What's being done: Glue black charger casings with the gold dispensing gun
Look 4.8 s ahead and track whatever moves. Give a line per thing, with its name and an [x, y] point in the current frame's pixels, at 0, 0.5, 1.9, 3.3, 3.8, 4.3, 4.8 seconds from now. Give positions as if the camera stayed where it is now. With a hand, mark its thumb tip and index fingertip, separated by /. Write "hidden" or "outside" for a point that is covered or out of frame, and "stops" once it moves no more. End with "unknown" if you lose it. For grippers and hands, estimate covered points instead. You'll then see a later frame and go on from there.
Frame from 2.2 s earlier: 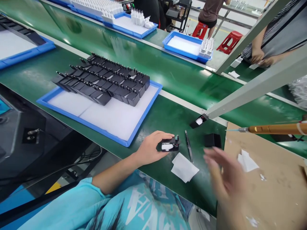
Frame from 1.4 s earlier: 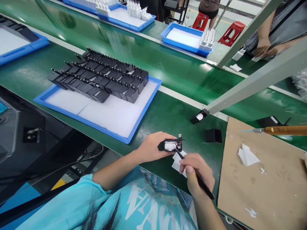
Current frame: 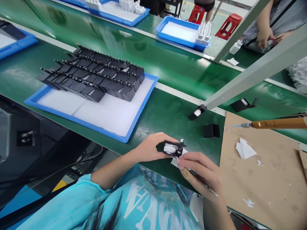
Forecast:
black tweezers: [197, 177] [193, 178] [202, 178] [191, 147] stops
black charger casing: [170, 148] [171, 149] [171, 152] [162, 138] [158, 142] [161, 137] [159, 137]
black charger casing: [242, 105] [242, 105] [242, 105] [184, 78] [175, 111] [177, 114] [177, 114]
left hand: [174, 157]/[178, 143] [174, 157]/[178, 144] [174, 162]/[179, 147] [159, 140]/[170, 136] [164, 146]/[171, 139] [166, 144]/[168, 140] [163, 132]/[163, 128]
right hand: [185, 167]/[177, 164] [185, 170]/[175, 167] [188, 169]/[178, 166] [180, 81]/[184, 74] [175, 114]/[173, 106] [191, 135]/[189, 122] [201, 145]/[200, 135]

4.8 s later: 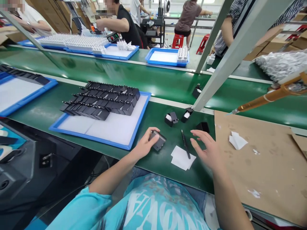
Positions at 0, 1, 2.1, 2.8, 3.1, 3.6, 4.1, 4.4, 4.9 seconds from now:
gold dispensing gun: [271, 97] [271, 97] [271, 97] [271, 97] [271, 97] [277, 98] [276, 139] [255, 139] [247, 126]
black charger casing: [157, 141] [131, 136] [105, 113] [108, 114] stops
black charger casing: [197, 91] [197, 91] [164, 84] [164, 139] [164, 150] [158, 144] [158, 144] [159, 144] [163, 141]
left hand: [159, 135]/[160, 132] [128, 137]/[130, 123] [112, 113]/[106, 104] [143, 140]/[144, 129] [171, 156]/[164, 131] [162, 152]/[161, 128] [150, 141]/[152, 136] [165, 151]/[157, 135] [165, 148]/[166, 132]
right hand: [193, 141]/[191, 133] [189, 143]/[187, 135] [158, 79]/[162, 78] [165, 146]/[168, 126] [241, 131]/[261, 122] [246, 107]/[264, 98] [255, 145]/[246, 127] [227, 152]/[212, 128] [216, 138]/[205, 121]

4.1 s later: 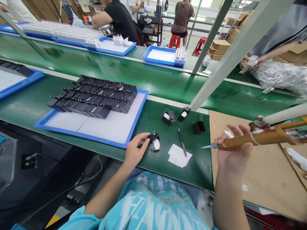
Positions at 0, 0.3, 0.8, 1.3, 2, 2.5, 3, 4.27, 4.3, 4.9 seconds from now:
gold dispensing gun: [266, 137] [252, 136] [244, 124] [243, 126] [238, 126] [233, 127] [239, 125] [258, 131] [257, 131] [253, 129]
black charger casing: [155, 142] [156, 143] [160, 139] [159, 143] [159, 143] [163, 143] [156, 141] [163, 141] [162, 141] [155, 139]
left hand: [147, 140]/[149, 134] [162, 150]/[154, 134] [162, 147]/[163, 131] [162, 149]/[162, 138] [164, 149]/[162, 139] [170, 148]/[168, 138] [159, 147]/[160, 138] [164, 143]/[167, 139] [164, 143]/[167, 140] [152, 128]/[156, 127]
right hand: [248, 142]/[240, 126] [225, 148]/[210, 126] [216, 135]/[204, 119] [216, 138]/[204, 118] [219, 138]/[203, 118] [214, 140]/[194, 129] [226, 140]/[209, 119] [229, 143]/[217, 126] [229, 143]/[217, 126] [231, 142]/[218, 125]

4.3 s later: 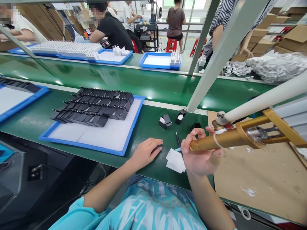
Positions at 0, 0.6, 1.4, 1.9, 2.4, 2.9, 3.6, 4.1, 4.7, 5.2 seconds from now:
gold dispensing gun: [242, 135] [238, 133] [211, 140] [256, 119] [237, 94] stops
black tweezers: [178, 141] [178, 141] [178, 141] [178, 141] [178, 141] [176, 143] [180, 150] [179, 152] [178, 157] [178, 158]
black charger casing: [156, 148] [150, 145] [131, 140] [149, 135] [157, 131] [155, 132] [159, 135] stops
left hand: [160, 148]/[164, 145] [148, 134]/[152, 132] [126, 136]/[134, 126] [147, 134]/[149, 122] [156, 129]/[157, 121] [153, 130]/[156, 120] [157, 133]/[159, 123] stops
right hand: [220, 148]/[207, 129] [222, 146]/[208, 128] [221, 140]/[210, 126] [221, 129]/[226, 123] [225, 129]/[246, 123] [182, 148]/[173, 145] [178, 160]/[181, 158] [176, 158]/[179, 158] [175, 160]/[176, 166] [176, 161]/[176, 163]

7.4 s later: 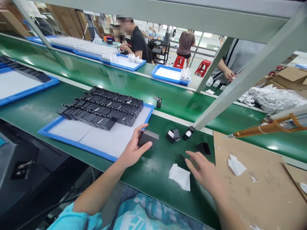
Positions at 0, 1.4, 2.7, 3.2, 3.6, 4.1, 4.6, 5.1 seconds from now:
gold dispensing gun: [269, 127] [269, 127] [269, 127] [269, 127] [270, 123] [264, 127] [268, 160] [265, 178]
black tweezers: [185, 160] [191, 163] stops
black charger casing: [149, 139] [114, 122] [116, 126] stops
black charger casing: [158, 102] [157, 124] [160, 143] [158, 141] [152, 151] [153, 154] [152, 154] [164, 165]
white tissue: [180, 176] [180, 176] [165, 175] [180, 166] stops
left hand: [151, 142]/[147, 125] [118, 126]/[114, 118] [154, 149]/[161, 136] [163, 149]/[163, 132] [155, 156]/[159, 145] [154, 148]/[157, 149] [156, 160]/[153, 150] [169, 171]/[166, 159]
right hand: [189, 161]/[187, 154] [160, 131]/[153, 115] [173, 177]/[165, 166] [243, 156]/[263, 148] [238, 134]/[257, 124] [231, 135]/[240, 126] [230, 152]/[230, 139] [227, 176]/[214, 151]

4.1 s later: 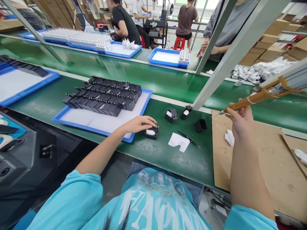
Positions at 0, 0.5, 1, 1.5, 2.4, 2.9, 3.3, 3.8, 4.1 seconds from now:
gold dispensing gun: [259, 97] [253, 120] [238, 122] [240, 122] [234, 121] [241, 121] [246, 124] [247, 125] [246, 126]
black charger casing: [152, 132] [152, 133] [163, 140] [164, 141] [168, 141] [156, 136] [155, 136] [157, 138] [158, 138]
left hand: [152, 126]/[156, 128] [156, 138]/[153, 130] [167, 145]/[164, 136] [167, 145]/[165, 137] [172, 146]/[171, 135] [158, 141]/[157, 131] [160, 137]/[163, 131] [161, 137]/[164, 135] [161, 141]/[162, 135]
right hand: [227, 110]/[236, 100] [221, 121]/[222, 110] [210, 132]/[201, 116] [217, 134]/[203, 122] [214, 135]/[196, 122] [222, 136]/[211, 116] [226, 138]/[216, 119] [227, 138]/[219, 121] [227, 139]/[219, 122]

